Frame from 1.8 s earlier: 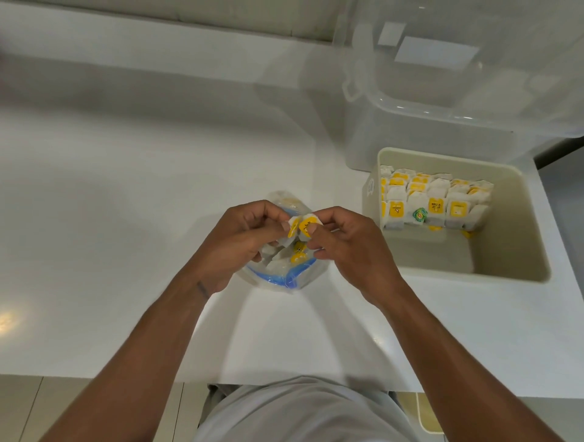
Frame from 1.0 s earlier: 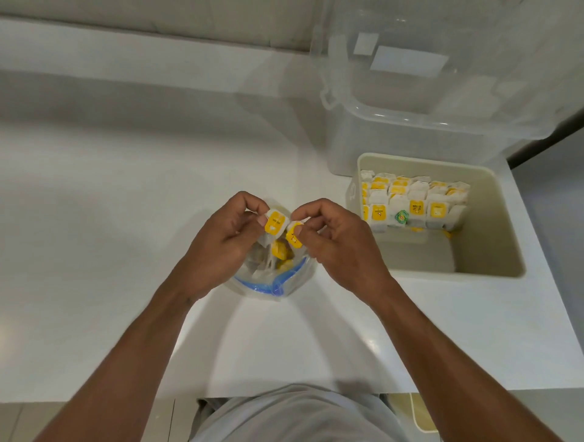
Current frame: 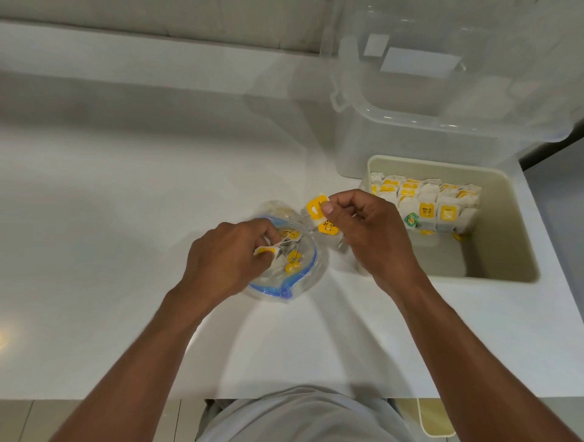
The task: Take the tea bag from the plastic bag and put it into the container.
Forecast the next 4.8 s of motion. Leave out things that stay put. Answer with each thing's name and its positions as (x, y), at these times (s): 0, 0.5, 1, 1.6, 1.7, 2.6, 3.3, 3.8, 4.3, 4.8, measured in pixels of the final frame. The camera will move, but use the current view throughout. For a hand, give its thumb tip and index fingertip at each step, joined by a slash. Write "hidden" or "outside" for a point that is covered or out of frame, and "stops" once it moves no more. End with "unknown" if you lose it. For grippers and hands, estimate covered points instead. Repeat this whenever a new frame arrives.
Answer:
white tea bag with yellow tag: (318, 211) (286, 230) (272, 220) (275, 206) (270, 209) (306, 197) (419, 214) (414, 225) (404, 222) (403, 222)
white tea bag with yellow tag: (330, 231) (310, 233) (311, 225) (297, 216) (296, 219) (336, 200) (456, 215) (449, 233) (429, 225) (434, 224)
left hand: (272, 249)/(277, 235) (287, 212)/(289, 213) (270, 203)/(273, 204) (268, 193)/(273, 194) (266, 191)/(270, 192) (314, 186)/(311, 185) (433, 204)/(433, 199) (424, 218)/(424, 216) (416, 202)/(414, 202) (414, 197)/(407, 198)
right hand: (326, 202)/(323, 206) (307, 226)/(306, 216) (314, 210)/(314, 209) (296, 208)/(299, 207) (299, 207)/(302, 204) (348, 192)/(350, 188) (467, 208)/(468, 202) (453, 225)/(454, 222) (438, 209)/(434, 211) (439, 210)/(451, 210)

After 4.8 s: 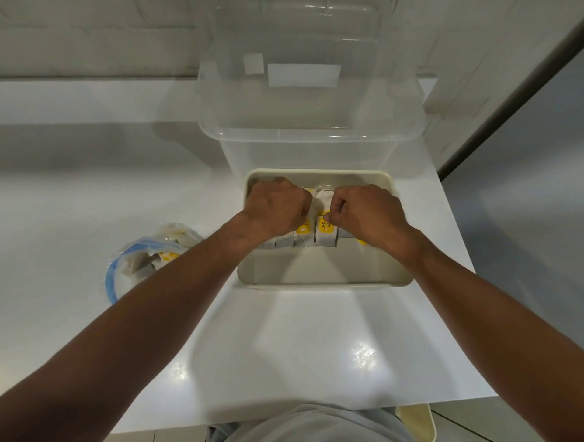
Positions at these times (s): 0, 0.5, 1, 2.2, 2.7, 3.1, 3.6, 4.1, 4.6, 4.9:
white tea bag with yellow tag: hidden hidden hidden hidden hidden (176, 279) (164, 260) (166, 260) (166, 257) (161, 253)
left hand: (303, 207)/(300, 208) (304, 233)/(294, 207) (304, 237)/(294, 206) (180, 262)/(174, 238) (142, 287)/(145, 268) (155, 283)/(161, 273) (141, 268)/(149, 267) (166, 275)/(162, 278) (132, 253)/(136, 244) (144, 263)/(153, 245)
right hand: (326, 217)/(338, 216) (319, 238)/(329, 227) (321, 238)/(332, 224) (196, 266)/(200, 238) (164, 280)/(155, 257) (173, 285)/(169, 266) (167, 252)/(175, 253) (169, 251)/(177, 252) (170, 248)/(173, 243) (162, 253)/(162, 251)

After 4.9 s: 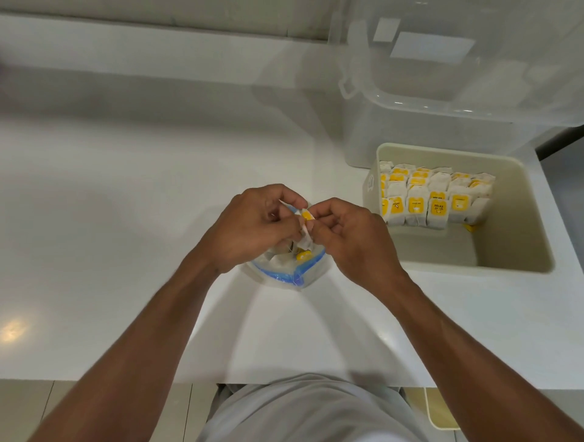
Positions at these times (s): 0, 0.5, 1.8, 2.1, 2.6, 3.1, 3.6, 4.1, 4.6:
white tea bag with yellow tag: (297, 228) (303, 225) (297, 190) (306, 186) (390, 176) (468, 187) (468, 227) (464, 220) (460, 218)
white tea bag with yellow tag: (308, 218) (314, 212) (317, 199) (335, 193) (415, 190) (497, 197) (494, 227) (481, 221) (484, 223)
left hand: (298, 225)/(307, 209) (296, 212)/(293, 211) (293, 179)/(301, 168) (306, 176)/(315, 168) (388, 170)/(399, 164) (467, 181)/(480, 175) (470, 220)/(478, 219) (461, 206)/(478, 206) (458, 205)/(469, 203)
right hand: (311, 218)/(308, 216) (319, 211)/(313, 211) (327, 195)/(325, 189) (346, 187)/(346, 186) (430, 184)/(430, 177) (518, 190)/(518, 186) (519, 212)/(506, 214) (514, 210)/(518, 211) (510, 193)/(503, 195)

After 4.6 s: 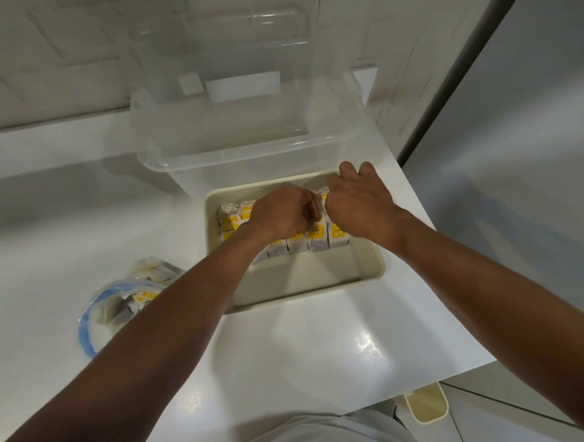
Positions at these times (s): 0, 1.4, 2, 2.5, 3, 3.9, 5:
plain white tea bag: hidden hidden hidden hidden (134, 340) (118, 335) (132, 305)
left hand: (308, 225)/(315, 222) (303, 258)/(311, 236) (240, 259)/(241, 244) (119, 315)/(120, 297) (122, 336)/(128, 315) (121, 321)/(115, 312) (164, 323)/(159, 324)
right hand: (343, 203)/(342, 205) (327, 251)/(325, 248) (262, 245)/(257, 232) (156, 318)/(123, 305) (155, 331)/(142, 319) (124, 345)/(130, 317) (146, 289)/(140, 286)

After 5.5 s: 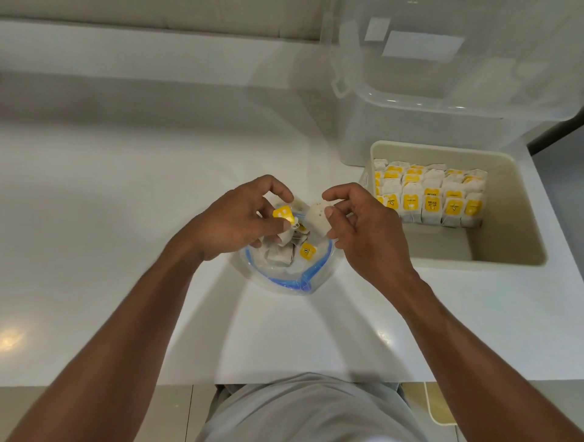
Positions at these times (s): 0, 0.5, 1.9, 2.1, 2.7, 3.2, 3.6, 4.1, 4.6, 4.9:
white tea bag with yellow tag: (284, 221) (289, 226) (299, 219) (319, 210) (408, 189) (392, 203) (385, 222) (380, 214) (379, 215) (375, 222)
plain white tea bag: (318, 218) (313, 223) (323, 225) (344, 218) (437, 197) (421, 204) (408, 227) (396, 215) stops
left hand: (291, 222)/(295, 208) (295, 227)/(293, 221) (305, 201)/(303, 212) (324, 196)/(323, 201) (405, 181)/(409, 176) (395, 177)/(394, 179) (387, 190)/(382, 190) (384, 181)/(384, 179) (381, 176)/(387, 174) (385, 218)/(378, 185)
right hand: (331, 207)/(326, 197) (324, 210)/(321, 209) (336, 212)/(334, 212) (357, 209)/(355, 208) (445, 186)/(444, 180) (423, 196)/(424, 192) (412, 216)/(412, 211) (402, 200)/(395, 194) (406, 201)/(405, 189) (397, 233)/(408, 195)

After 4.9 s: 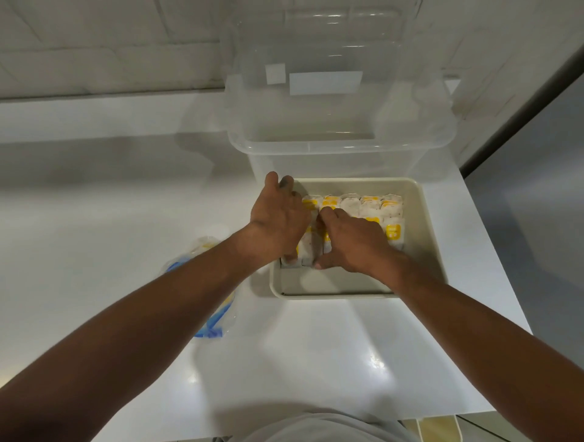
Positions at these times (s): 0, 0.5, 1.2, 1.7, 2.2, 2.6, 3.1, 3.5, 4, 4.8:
white tea bag with yellow tag: (291, 257) (291, 256) (283, 247) stops
plain white tea bag: (311, 249) (313, 247) (298, 250) (285, 253) stops
white tea bag with yellow tag: hidden hidden hidden hidden hidden hidden hidden (195, 279) (208, 268) (211, 260)
white tea bag with yellow tag: (221, 292) (221, 292) (221, 292) (221, 292) (221, 292) (221, 292) (221, 292) (221, 292) (221, 292) (194, 287)
left hand: (298, 253)/(288, 221) (295, 235)/(291, 211) (273, 254)/(267, 231) (188, 286)/(188, 270) (195, 286)/(189, 279) (197, 284)/(194, 284) (199, 292)/(190, 290) (184, 283)/(181, 279) (182, 271)/(189, 272) (194, 286)/(185, 281)
right hand: (313, 266)/(323, 227) (307, 264)/(323, 223) (283, 252)/(292, 244) (201, 288)/(206, 272) (211, 296)/(207, 277) (212, 290)/(211, 270) (211, 288)/(211, 270) (202, 284)/(205, 265) (213, 264)/(218, 265) (217, 253)/(221, 254)

